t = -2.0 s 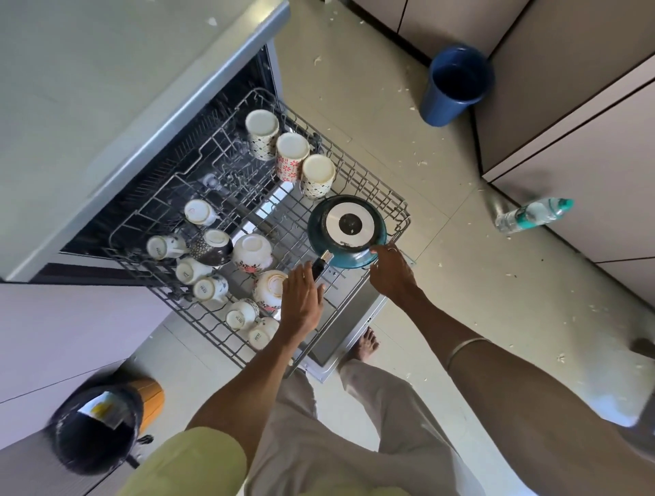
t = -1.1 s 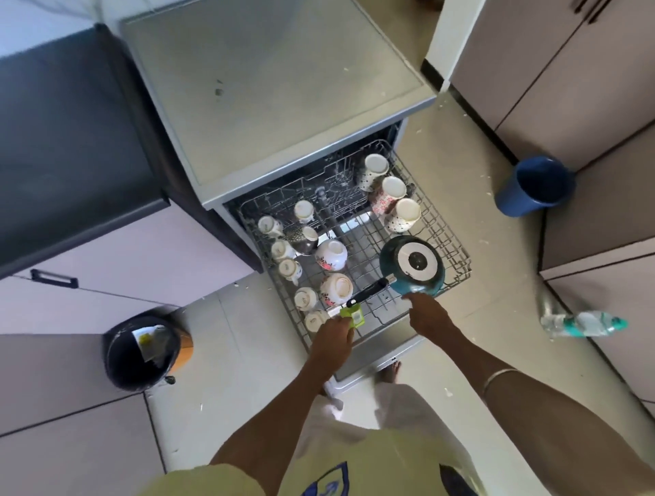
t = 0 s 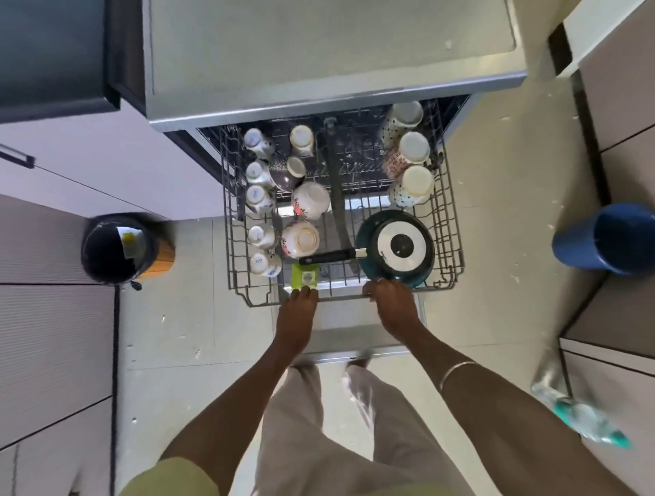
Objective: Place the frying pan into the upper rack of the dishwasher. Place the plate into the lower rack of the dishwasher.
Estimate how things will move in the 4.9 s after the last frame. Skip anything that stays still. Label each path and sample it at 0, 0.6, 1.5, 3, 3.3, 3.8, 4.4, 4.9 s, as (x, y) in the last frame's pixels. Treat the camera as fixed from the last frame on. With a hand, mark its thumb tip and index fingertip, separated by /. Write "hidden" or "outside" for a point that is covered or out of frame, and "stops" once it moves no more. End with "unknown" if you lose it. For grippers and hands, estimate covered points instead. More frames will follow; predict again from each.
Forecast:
upper dishwasher rack: (340, 199) (336, 165) (338, 141) (324, 132) stops
lower dishwasher rack: hidden hidden (330, 162) (335, 171) (336, 195) (341, 234) (339, 257) (339, 256)
left hand: (295, 325)/(308, 309) (298, 247)/(311, 237) (289, 151)/(303, 140) (324, 204)/(330, 201) (325, 235)/(335, 231) (330, 313)/(342, 302) (335, 345)/(346, 335) (337, 339)/(346, 328)
right hand: (378, 298)/(368, 295) (371, 237)/(360, 225) (371, 140)/(348, 124) (356, 197)/(354, 197) (362, 231)/(355, 230) (369, 303)/(360, 299) (373, 334)/(369, 331) (372, 336)/(370, 337)

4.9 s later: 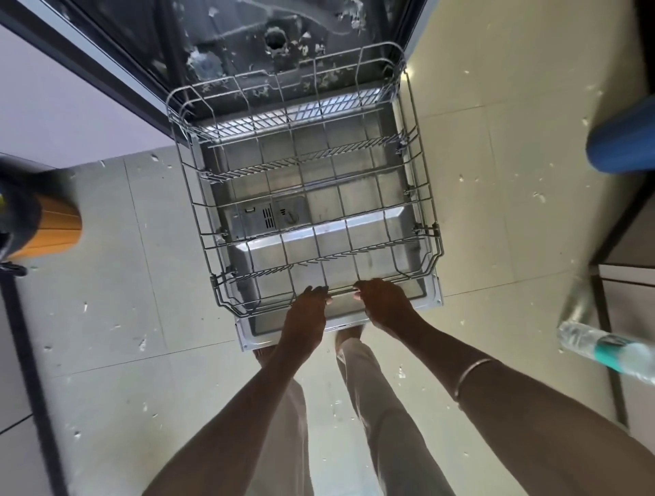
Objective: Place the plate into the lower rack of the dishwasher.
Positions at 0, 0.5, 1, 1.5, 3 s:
lower dishwasher rack: (305, 186) (308, 200) stops
left hand: (316, 309)/(326, 291) (240, 308)/(239, 288) unknown
right hand: (366, 297)/(363, 298) (315, 299)/(330, 276) outside unknown

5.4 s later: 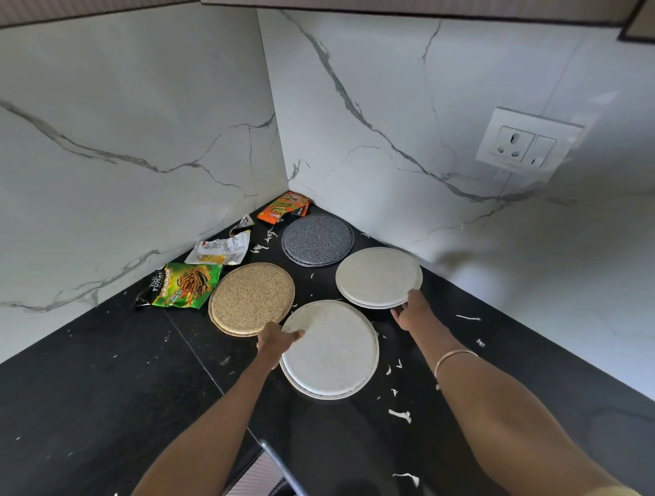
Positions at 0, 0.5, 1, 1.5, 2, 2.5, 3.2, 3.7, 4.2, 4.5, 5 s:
white plate: (329, 349) (324, 334) (334, 355) outside outside hidden hidden hidden outside outside outside
white plate: (379, 277) (390, 274) (431, 322) outside hidden hidden hidden hidden outside outside outside
left hand: (305, 333)/(283, 339) (291, 300)/(285, 314) (336, 329)/(328, 320) outside/(419, 488) unknown
right hand: (405, 292)/(406, 296) (406, 277)/(413, 280) (462, 324)/(468, 319) outside unknown

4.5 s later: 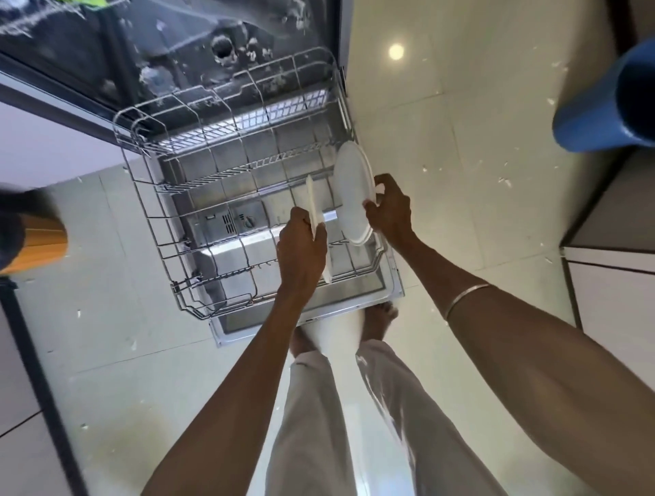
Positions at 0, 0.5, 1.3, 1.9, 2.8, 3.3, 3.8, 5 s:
white plate: (318, 227) (320, 220) (330, 220) stops
white plate: (354, 192) (359, 226) (366, 217) (361, 222) stops
left hand: (321, 222)/(311, 222) (336, 227)/(326, 219) (349, 244)/(330, 239) (214, 308)/(216, 288) outside outside unknown
right hand: (368, 205)/(374, 186) (374, 225)/(379, 196) (371, 229)/(395, 204) (332, 269)/(354, 227) outside outside unknown

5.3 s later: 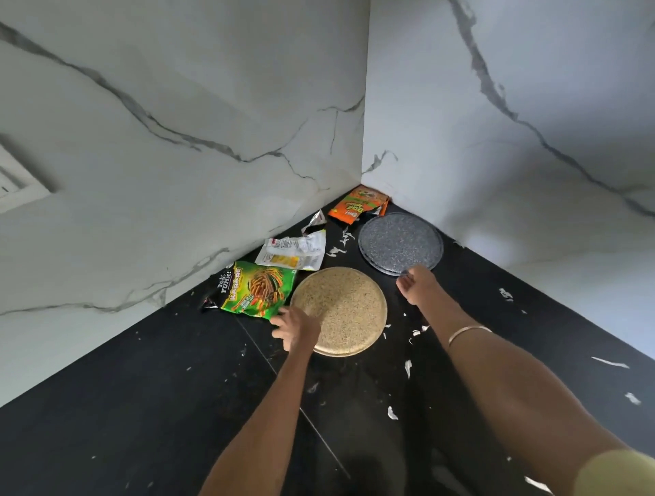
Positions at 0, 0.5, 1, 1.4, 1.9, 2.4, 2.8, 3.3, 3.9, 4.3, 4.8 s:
tan speckled plate: (339, 311) (345, 299) (355, 297) (405, 333) outside hidden hidden hidden hidden hidden outside
dark grey speckled plate: (400, 243) (401, 235) (441, 242) (530, 327) outside hidden hidden hidden hidden hidden outside
left hand: (319, 322)/(283, 313) (318, 311)/(299, 311) (321, 298)/(317, 294) (377, 330)/(367, 310) outside unknown
right hand: (411, 274)/(410, 271) (406, 255)/(406, 251) (459, 267)/(462, 262) (574, 382)/(568, 362) outside unknown

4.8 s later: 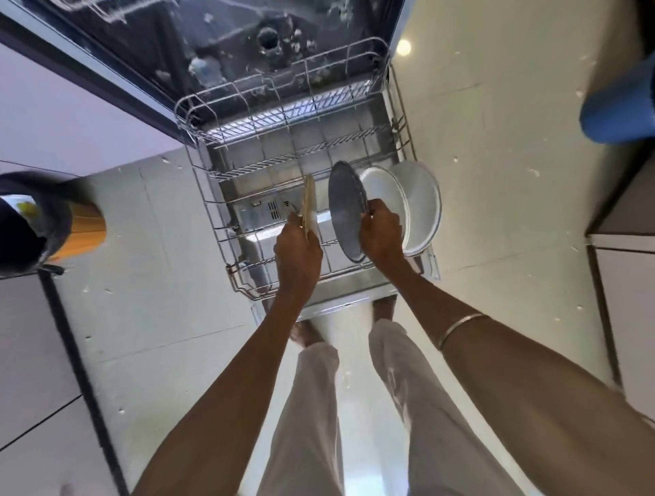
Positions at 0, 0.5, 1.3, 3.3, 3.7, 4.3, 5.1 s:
lower dishwasher rack: (302, 174) (302, 174) (302, 176) (265, 48) (256, 31) (258, 37) (258, 37)
tan speckled plate: (309, 210) (317, 221) (255, 16) (255, 16) (255, 16) (255, 16) hidden
dark grey speckled plate: (348, 211) (347, 218) (291, 2) (291, 2) (291, 2) (291, 2) hidden
left hand: (309, 227)/(303, 222) (341, 228)/(333, 224) (304, 281)/(309, 281) unknown
right hand: (368, 216)/(367, 212) (371, 224)/(372, 218) (390, 266)/(385, 274) (295, 80)/(302, 80) (282, 31)/(286, 26) (309, 75)/(305, 80) (366, 290)/(360, 294)

